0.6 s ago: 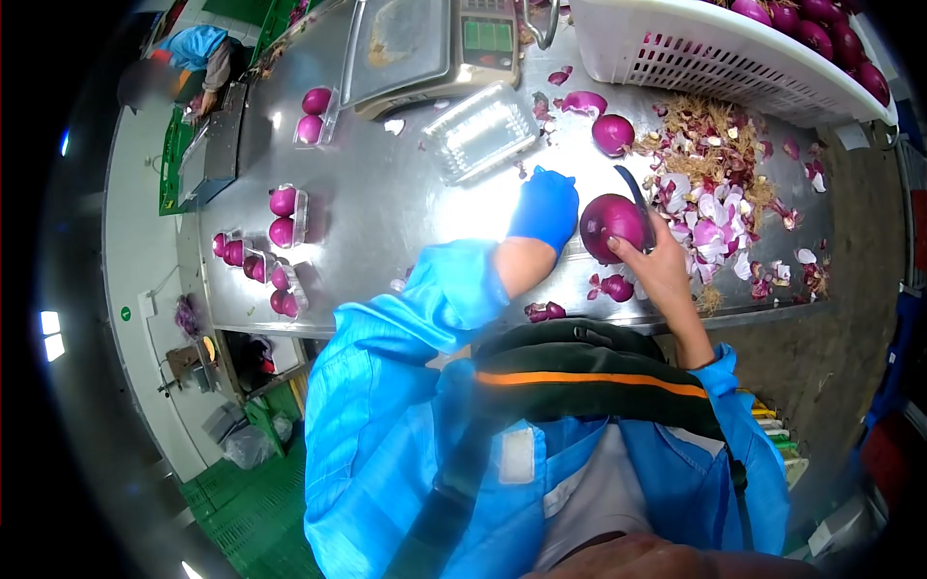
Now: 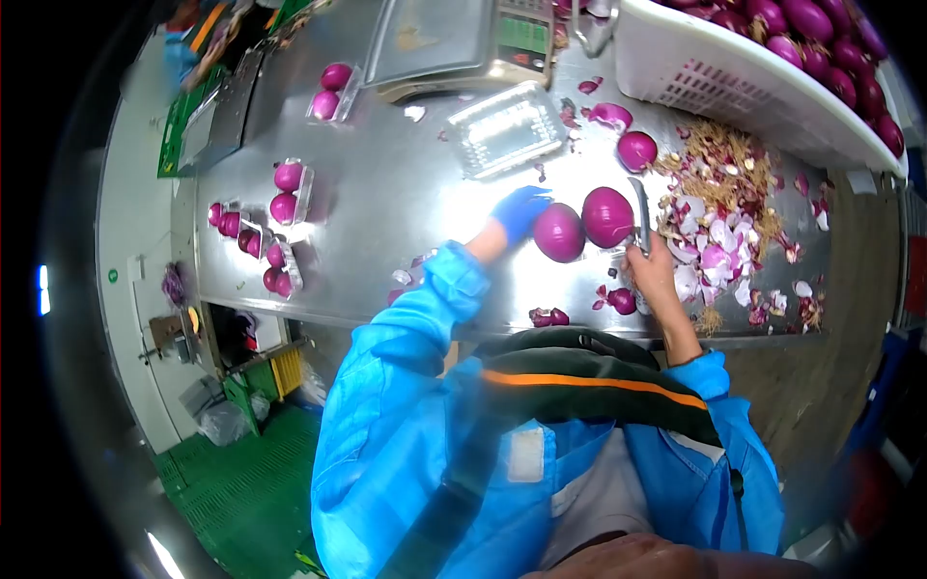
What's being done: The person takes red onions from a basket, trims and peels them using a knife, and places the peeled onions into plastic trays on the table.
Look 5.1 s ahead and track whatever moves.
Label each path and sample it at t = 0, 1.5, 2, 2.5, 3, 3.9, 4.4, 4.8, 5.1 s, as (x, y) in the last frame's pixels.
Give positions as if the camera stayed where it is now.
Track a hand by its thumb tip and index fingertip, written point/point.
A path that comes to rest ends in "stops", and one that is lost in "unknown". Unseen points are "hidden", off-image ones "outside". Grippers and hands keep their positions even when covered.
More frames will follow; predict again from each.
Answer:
curved knife: (642, 220) (504, 194) (585, 209) (697, 226) (736, 242) (832, 233) (765, 251) (769, 276) (756, 248)
large red onion with roots: hidden hidden hidden (821, 21) (835, 32) (839, 127) (751, 257) (753, 244) (741, 229)
left hand: (548, 206)/(548, 195) (327, 122)/(333, 123) (500, 156)/(495, 153) (602, 248)/(604, 231) (792, 15)/(835, 23) (839, 145)/(817, 79) (754, 267)/(745, 197) (758, 236)/(747, 215) (735, 268)/(726, 172)
right hand: (631, 247)/(629, 232) (496, 212)/(500, 209) (570, 223)/(573, 221) (677, 229)/(674, 237) (727, 247)/(727, 247) (826, 238)/(825, 225) (779, 260)/(791, 232) (767, 274)/(769, 232) (752, 257)/(725, 260)

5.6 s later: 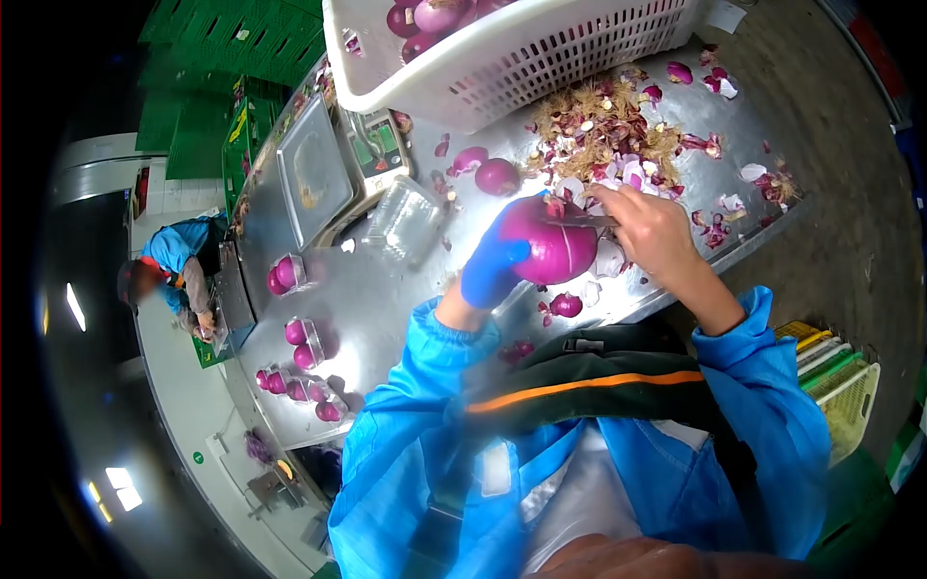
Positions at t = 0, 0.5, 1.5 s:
curved knife: (587, 221) (590, 197) (549, 185)
large red onion with roots: (550, 240) (558, 228) (507, 236)
left hand: (526, 246)/(556, 198) (547, 238)/(547, 187) (532, 278)/(482, 193)
right hand: (614, 221)/(596, 195) (598, 223)/(592, 201) (534, 227)/(539, 219)

